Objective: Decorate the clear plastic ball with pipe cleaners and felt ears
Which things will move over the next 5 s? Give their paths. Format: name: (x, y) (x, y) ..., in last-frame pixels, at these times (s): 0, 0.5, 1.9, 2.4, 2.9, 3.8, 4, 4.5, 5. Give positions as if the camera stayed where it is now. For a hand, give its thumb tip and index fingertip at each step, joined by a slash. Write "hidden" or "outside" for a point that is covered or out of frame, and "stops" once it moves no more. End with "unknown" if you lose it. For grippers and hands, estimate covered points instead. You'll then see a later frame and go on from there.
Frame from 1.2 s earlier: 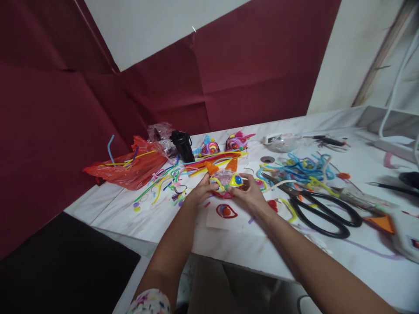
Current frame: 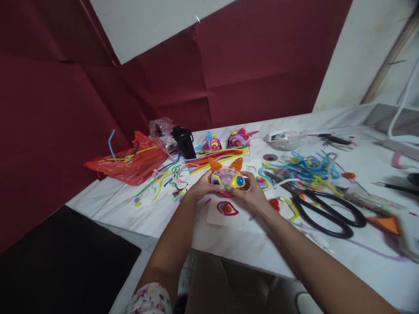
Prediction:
right hand: (227, 187)/(238, 174) (227, 188)/(238, 173) (233, 183)/(239, 174) (233, 183)/(239, 174) (233, 184)/(239, 174) (233, 184)/(239, 175) (233, 185)/(239, 175) (233, 184)/(239, 174) (248, 170)/(244, 168)

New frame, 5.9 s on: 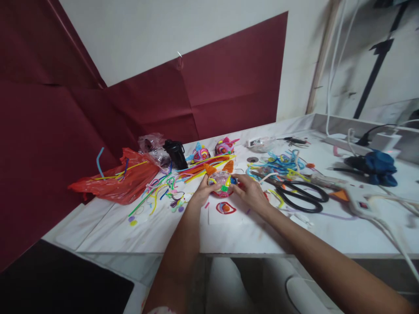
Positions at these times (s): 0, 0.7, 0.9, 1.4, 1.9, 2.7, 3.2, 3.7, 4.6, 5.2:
clear plastic ball decorated with orange ears: (221, 183) (222, 182) (220, 181) (217, 178) (211, 176) (212, 176) (211, 174) stops
large black scissors: (295, 192) (295, 192) (295, 192) (295, 192) (295, 192) (295, 192) (295, 192) (295, 192) (289, 186) (322, 180)
cream pipe cleaner: (268, 176) (268, 176) (268, 176) (268, 176) (266, 173) (270, 149) (270, 154) (290, 171) stops
left hand: (222, 185)/(217, 173) (221, 184)/(215, 172) (219, 181)/(214, 170) (207, 171)/(210, 167) (198, 170)/(209, 166) (199, 171)/(209, 167) (199, 170)/(208, 166) stops
right hand: (232, 185)/(229, 177) (235, 182)/(234, 173) (261, 174)/(258, 173) (285, 172)/(278, 168) (275, 170)/(273, 176) (285, 145)/(288, 151) (278, 159)/(282, 162) (315, 181)/(307, 187) (309, 195)/(295, 185) (342, 186)/(328, 181)

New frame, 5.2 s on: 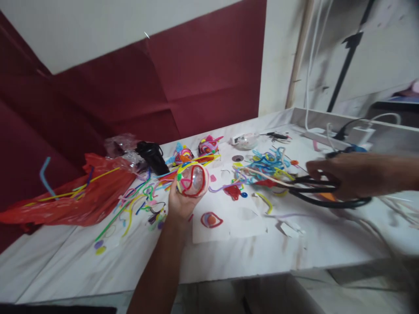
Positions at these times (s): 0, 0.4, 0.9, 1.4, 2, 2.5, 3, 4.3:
clear plastic ball decorated with orange ears: (192, 180) (191, 181) (193, 179) (191, 178) (192, 179) (196, 181) (197, 183) (199, 185)
large black scissors: (314, 188) (327, 186) (301, 192) (284, 198) stops
white hot glue gun: (334, 187) (334, 187) (334, 187) (334, 187) (335, 183) (312, 179) (268, 171) (242, 168)
left hand: (176, 177)/(186, 170) (177, 178)/(188, 172) (178, 175)/(188, 170) (177, 176)/(185, 168) (177, 176)/(186, 169) (180, 178)/(193, 174) (181, 179)/(194, 172) (185, 179)/(200, 175)
right hand: (330, 189)/(316, 183) (361, 182)/(338, 177) (322, 199)/(310, 185) (295, 211)/(292, 200) (325, 186)/(336, 178) unknown

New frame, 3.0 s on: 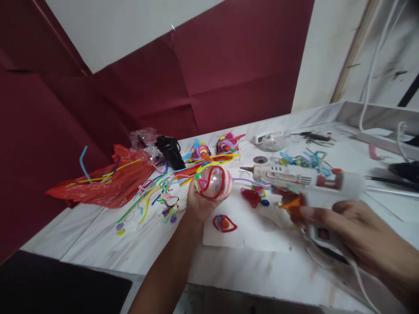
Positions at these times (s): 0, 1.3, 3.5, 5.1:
white hot glue gun: (314, 188) (277, 190) (286, 196) hidden
left hand: (196, 176)/(211, 170) (201, 176)/(217, 174) (205, 177)/(216, 180) (198, 178)/(215, 176)
right hand: (295, 206)/(325, 234) (268, 204)/(266, 215) (279, 209)/(275, 212) unknown

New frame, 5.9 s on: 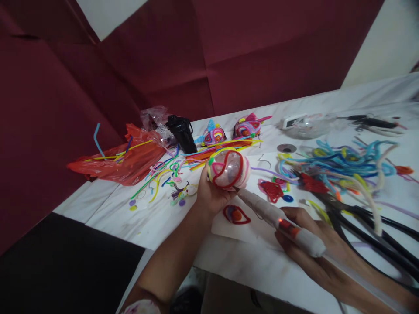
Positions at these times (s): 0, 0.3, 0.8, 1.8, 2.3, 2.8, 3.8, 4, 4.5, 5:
clear plastic ball decorated with orange ears: (228, 169) (228, 168) (217, 165) (215, 163) (218, 164) (216, 164) (223, 166) stops
white hot glue gun: (285, 223) (289, 221) (283, 222) (274, 235) stops
cream pipe cleaner: (370, 201) (370, 201) (370, 201) (370, 201) (367, 160) (330, 169) (258, 187) (250, 185) (252, 180) (255, 181)
left hand: (208, 163)/(227, 163) (208, 163)/(226, 162) (201, 160)/(216, 157) (199, 157)/(210, 153) (201, 158)/(214, 154) (202, 159)/(214, 155) (204, 161)/(221, 159) (205, 161)/(223, 159) stops
right hand: (281, 229)/(276, 224) (284, 228)/(278, 218) (292, 232)/(281, 214) (394, 174)/(377, 177) (370, 158)/(367, 158) unknown

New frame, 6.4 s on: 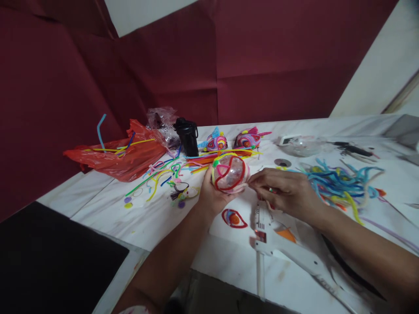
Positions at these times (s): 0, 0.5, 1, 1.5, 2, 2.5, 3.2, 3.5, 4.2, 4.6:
clear plastic ball decorated with orange ears: (230, 173) (230, 173) (230, 173) (230, 173) (231, 173) (230, 173) (231, 174) (231, 174) (234, 176) (234, 182)
cream pipe cleaner: (246, 184) (246, 183) (258, 181) (281, 208) (288, 208) (283, 194) (256, 173) (256, 174) (261, 179) (254, 185)
right hand: (254, 186)/(251, 193) (253, 180)/(246, 189) (250, 179)/(248, 186) (252, 182)/(256, 179) (250, 182)/(254, 174) (258, 175)/(264, 190) (258, 171)/(264, 185) (257, 172)/(259, 183) (250, 180)/(250, 165) (246, 188)/(239, 167)

